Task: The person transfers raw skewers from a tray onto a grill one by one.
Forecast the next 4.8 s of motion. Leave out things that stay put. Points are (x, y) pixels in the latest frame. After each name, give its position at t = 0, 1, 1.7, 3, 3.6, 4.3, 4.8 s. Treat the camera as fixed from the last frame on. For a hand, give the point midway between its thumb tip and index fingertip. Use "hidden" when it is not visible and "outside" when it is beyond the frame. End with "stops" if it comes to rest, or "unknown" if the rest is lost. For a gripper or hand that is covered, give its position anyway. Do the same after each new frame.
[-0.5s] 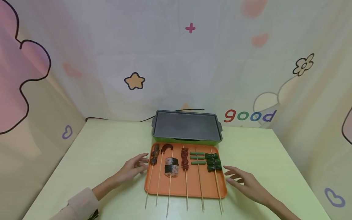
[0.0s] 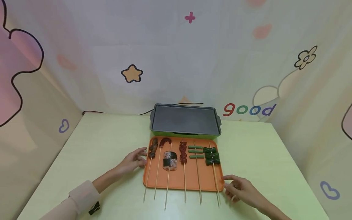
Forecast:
dark green pepper skewer: (212, 157) (212, 156) (212, 157) (214, 144) (212, 126) (210, 121) (210, 120)
left hand: (151, 152) (152, 156) (153, 155) (152, 153) (151, 153) (151, 145) (151, 146)
right hand: (220, 177) (215, 186) (220, 187) (223, 180) (218, 157) (216, 146) (214, 144)

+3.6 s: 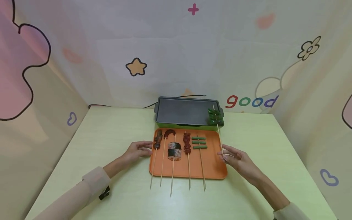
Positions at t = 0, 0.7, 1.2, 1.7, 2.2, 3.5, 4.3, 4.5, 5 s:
dark green pepper skewer: (216, 118) (214, 113) stops
green bean skewer: (199, 144) (199, 144) (199, 144) (199, 144) (199, 144) (200, 145) (199, 142) (195, 141) (188, 135)
left hand: (156, 145) (156, 137) stops
right hand: (221, 147) (219, 138) (217, 136) (218, 137) (217, 156) (208, 172) (210, 174) (209, 175) (204, 169)

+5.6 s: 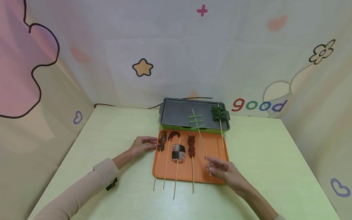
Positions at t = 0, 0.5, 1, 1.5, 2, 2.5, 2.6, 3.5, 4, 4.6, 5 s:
green bean skewer: (197, 123) (204, 114) stops
right hand: (207, 159) (209, 149) (206, 141) (206, 139) (206, 143) (207, 156) (208, 158) (203, 168) (198, 171) (197, 173) (200, 172)

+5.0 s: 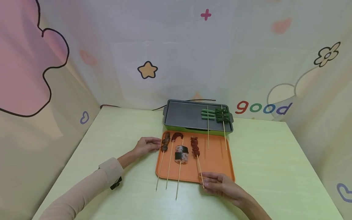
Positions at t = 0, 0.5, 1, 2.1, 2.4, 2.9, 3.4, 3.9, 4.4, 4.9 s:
red meat skewer: (195, 147) (196, 147) (196, 148) (192, 140) (190, 137) (192, 127) (197, 115) (196, 115) (197, 111) (197, 111)
right hand: (203, 174) (204, 175) (204, 176) (204, 175) (203, 173) (200, 164) (197, 147) (196, 137) (196, 132) (197, 132)

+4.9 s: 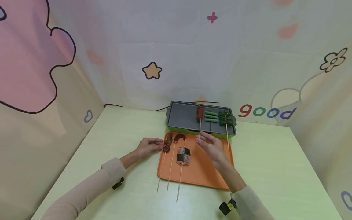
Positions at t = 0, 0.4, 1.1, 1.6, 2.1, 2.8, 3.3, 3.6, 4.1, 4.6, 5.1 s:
brown meat skewer: (168, 143) (168, 143) (168, 143) (168, 143) (168, 143) (168, 143) (168, 143) (168, 143) (168, 142) (168, 141) (153, 129)
left hand: (165, 142) (165, 142) (165, 142) (166, 142) (166, 142) (163, 160) (166, 167) (166, 168) (165, 171) (163, 171) (158, 160)
right hand: (200, 134) (200, 133) (204, 148) (227, 166) (232, 152) stops

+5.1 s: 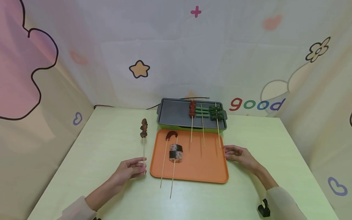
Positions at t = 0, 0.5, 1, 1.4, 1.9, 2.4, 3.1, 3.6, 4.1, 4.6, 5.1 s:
brown meat skewer: (144, 128) (145, 114) (155, 112) (161, 112) (165, 111) (165, 109) stops
left hand: (150, 159) (152, 148) (157, 143) (162, 140) (164, 136) (164, 133) (161, 144) (162, 162) (163, 167) stops

